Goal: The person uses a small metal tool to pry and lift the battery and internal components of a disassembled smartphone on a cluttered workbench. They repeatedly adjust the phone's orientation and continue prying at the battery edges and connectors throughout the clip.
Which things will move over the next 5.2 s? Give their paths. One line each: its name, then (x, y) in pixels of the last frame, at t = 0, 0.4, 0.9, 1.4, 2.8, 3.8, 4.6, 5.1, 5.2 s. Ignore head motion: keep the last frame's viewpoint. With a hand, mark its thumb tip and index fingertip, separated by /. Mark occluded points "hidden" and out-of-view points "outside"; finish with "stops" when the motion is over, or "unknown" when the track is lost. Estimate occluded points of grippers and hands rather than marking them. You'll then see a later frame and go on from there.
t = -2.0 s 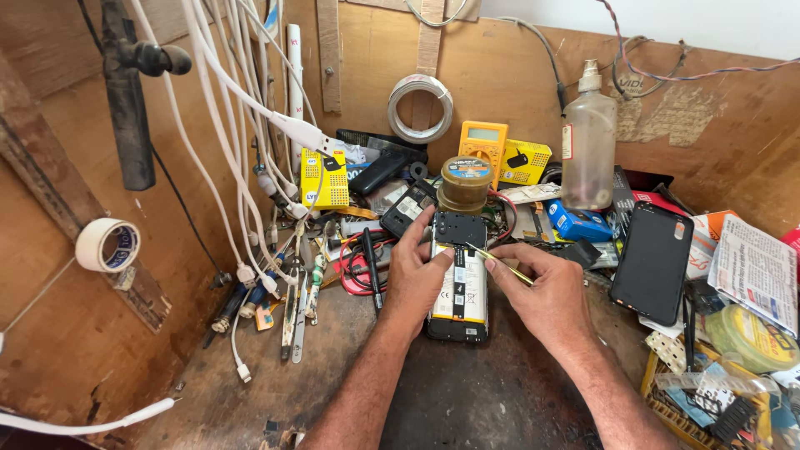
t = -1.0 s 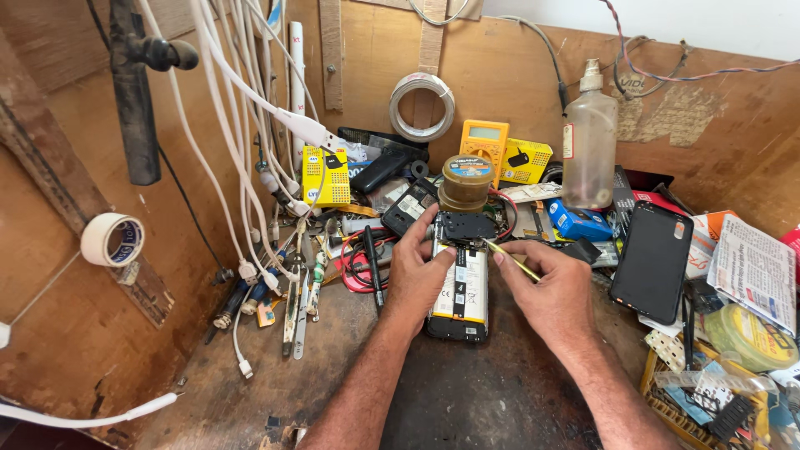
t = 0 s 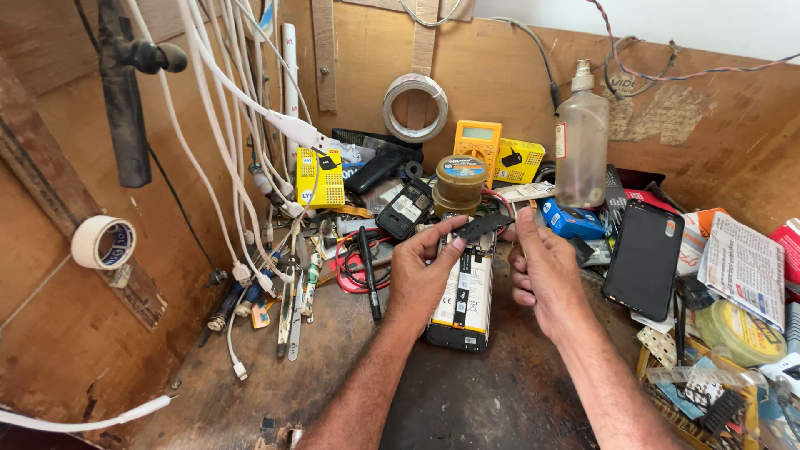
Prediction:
opened smartphone with exposed battery: (461, 286) (466, 290) (467, 284) (458, 284) (458, 275) (449, 241) (461, 282) (433, 279) (428, 282)
thin yellow-handled metal pry tool: (534, 210) (528, 225) (609, 229) (708, 252) (705, 235) (525, 238) (523, 239) (499, 243) (486, 259)
black motherboard cover plate: (481, 228) (490, 238) (566, 233) (656, 253) (626, 280) stops
small black speaker module: (456, 339) (456, 339) (456, 339) (456, 339) (456, 339) (498, 269) (515, 278) (464, 260) (456, 260)
left hand: (463, 244)/(466, 218) (474, 256)/(476, 219) (467, 263)/(454, 217) (457, 255)/(454, 231) (452, 250)/(447, 225) (383, 203)/(427, 209) (481, 331)/(468, 247) (465, 297)/(442, 231) (461, 294)/(431, 232)
right hand: (527, 214)/(509, 241) (511, 231)/(519, 245) (579, 230)/(582, 241) (672, 252)/(688, 269) (669, 236)/(668, 236) (517, 246)/(507, 255) (509, 246)/(500, 258) (503, 247)/(492, 241) (492, 265)/(488, 250)

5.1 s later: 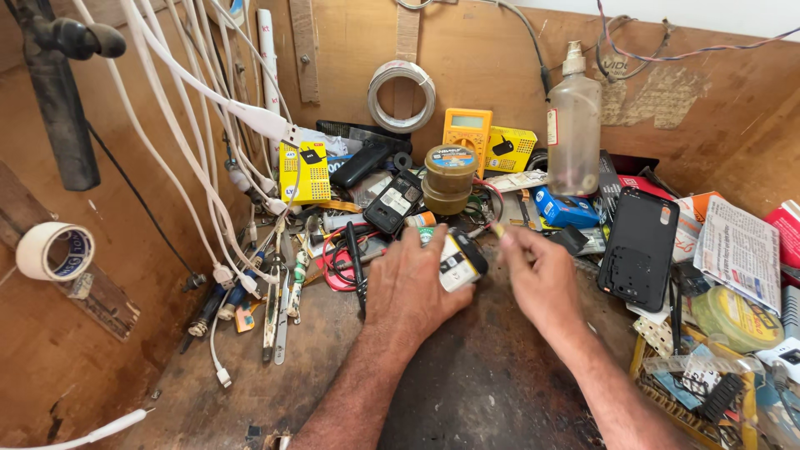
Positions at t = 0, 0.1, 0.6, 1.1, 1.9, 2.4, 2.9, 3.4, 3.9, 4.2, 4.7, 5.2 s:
opened smartphone with exposed battery: (432, 273) (428, 276) (422, 273) (423, 275) (430, 275) (426, 264) (432, 252) (429, 257) (429, 261) stops
thin yellow-handled metal pry tool: (500, 233) (487, 250) (470, 267) (460, 262) (486, 256) (501, 252) (502, 232) (466, 248) (456, 244) stops
small black speaker module: (470, 250) (461, 250) (444, 234) (444, 234) (444, 234) (444, 234) (444, 234) (444, 234) (438, 219) (446, 218) (453, 221) (456, 222)
left hand: (466, 290)/(441, 222) (462, 287)/(430, 224) (456, 282)/(422, 221) (459, 282)/(422, 220) (467, 283)/(420, 227) (461, 277)/(412, 219) (464, 265)/(417, 209) (466, 269)/(418, 216) (462, 271)/(422, 217) (465, 275)/(424, 218) (465, 267)/(426, 218) (464, 264)/(427, 217)
right hand: (504, 237)/(493, 231) (494, 256)/(489, 241) (476, 277)/(471, 259) (470, 276)/(466, 261) (482, 271)/(477, 247) (494, 255)/(504, 232) (501, 251)/(508, 224) (468, 253)/(464, 231) (463, 253)/(459, 234) (465, 250)/(459, 235) (467, 259)/(460, 237) (467, 257)/(461, 238)

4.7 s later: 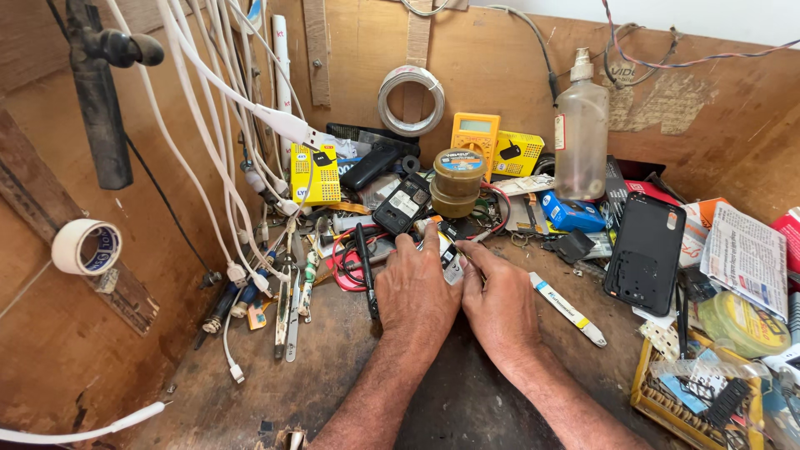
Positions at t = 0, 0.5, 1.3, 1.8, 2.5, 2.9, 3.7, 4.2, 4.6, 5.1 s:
opened smartphone with exposed battery: (434, 267) (435, 268) (439, 266) (433, 261) (437, 256) (440, 257) (442, 258) (444, 254) (434, 240) (413, 222)
thin yellow-handled metal pry tool: (452, 246) (455, 247) (519, 227) (510, 235) (516, 226) (651, 216) (685, 233) (629, 213) (543, 220) (485, 253)
small black speaker module: (450, 231) (452, 232) hidden hidden (488, 222) (621, 203) (654, 244) (653, 263) (651, 280) (651, 280)
left hand: (465, 272)/(427, 223) (465, 270)/(428, 222) (473, 280)/(419, 222) (471, 271)/(416, 222) (471, 269)/(423, 226) (474, 268)/(426, 224) (478, 270)/(429, 224) (478, 266)/(430, 221) (475, 240)/(407, 202) (414, 201)/(400, 203)
right hand: (468, 265)/(461, 243) (467, 263)/(462, 244) (520, 243)/(527, 231) (495, 238)/(505, 245) (493, 235)/(501, 246) (617, 215)/(626, 229) (657, 240)/(674, 249) (608, 212)/(614, 217) (525, 220)/(521, 234) (473, 277)/(466, 270)

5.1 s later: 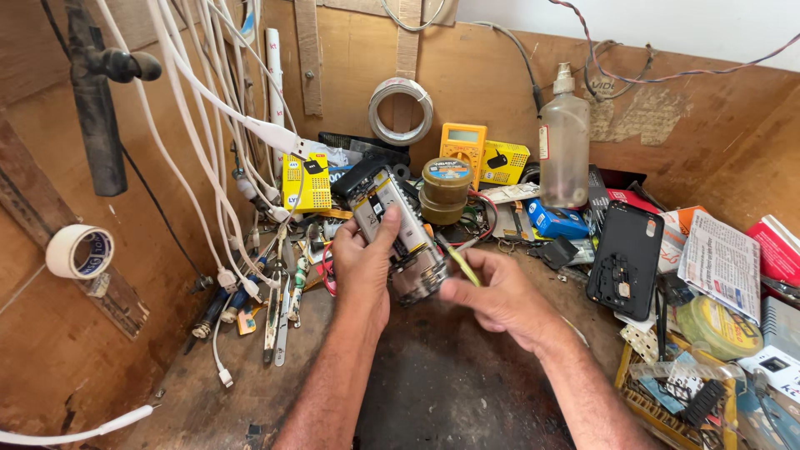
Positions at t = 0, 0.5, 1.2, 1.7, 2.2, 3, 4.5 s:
opened smartphone with exposed battery: (392, 231) (437, 233) (485, 273) (466, 249) (468, 248) (467, 250) (455, 260)
thin yellow-handled metal pry tool: (460, 261) (522, 228) (557, 228) (521, 234) (525, 232) (524, 234) (523, 228)
left hand: (392, 211)/(380, 212) (400, 219)/(408, 223) (450, 273)/(456, 270) (442, 271)/(442, 252) (446, 275)/(447, 250) (446, 279)/(446, 250) (447, 267)/(440, 240)
right hand: (448, 284)/(442, 277) (500, 238)/(501, 248) (535, 225)/(528, 240) (499, 241)/(497, 239) (501, 240)/(498, 238) (498, 241)/(496, 237) (506, 230)/(495, 238)

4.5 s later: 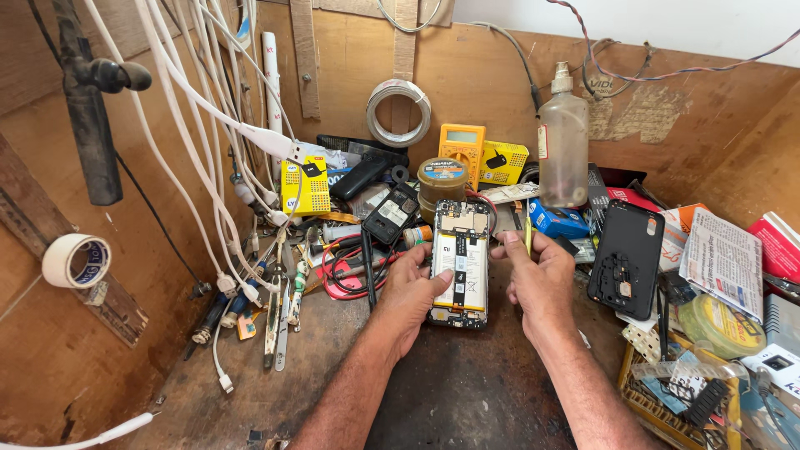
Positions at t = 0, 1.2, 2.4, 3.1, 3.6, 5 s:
thin yellow-handled metal pry tool: (528, 231) (511, 234) (499, 241) (517, 228) (499, 236) (494, 246)
right hand: (510, 234)/(500, 241) (493, 240)/(486, 232) (483, 243)/(480, 234) (493, 230)/(484, 235) (479, 238)/(470, 237) (466, 268)/(472, 261)

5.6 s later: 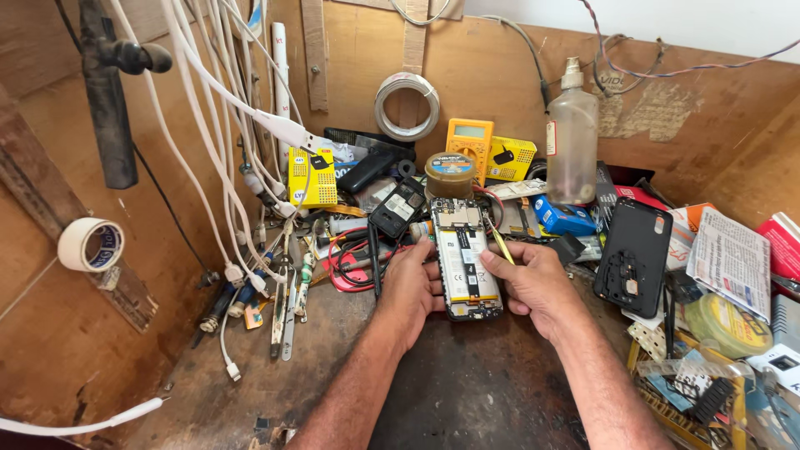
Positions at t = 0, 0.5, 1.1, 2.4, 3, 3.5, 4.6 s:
thin yellow-handled metal pry tool: (501, 244) (505, 241) (512, 243) (490, 234) (489, 236) (494, 227) (494, 227)
left hand: (425, 238)/(453, 246) (454, 267)/(452, 255) (456, 269)/(452, 241) (452, 261)/(451, 237) stops
right hand: (486, 254)/(480, 255) (490, 248)/(481, 253) (484, 265)/(483, 255) (469, 236)/(461, 229) stops

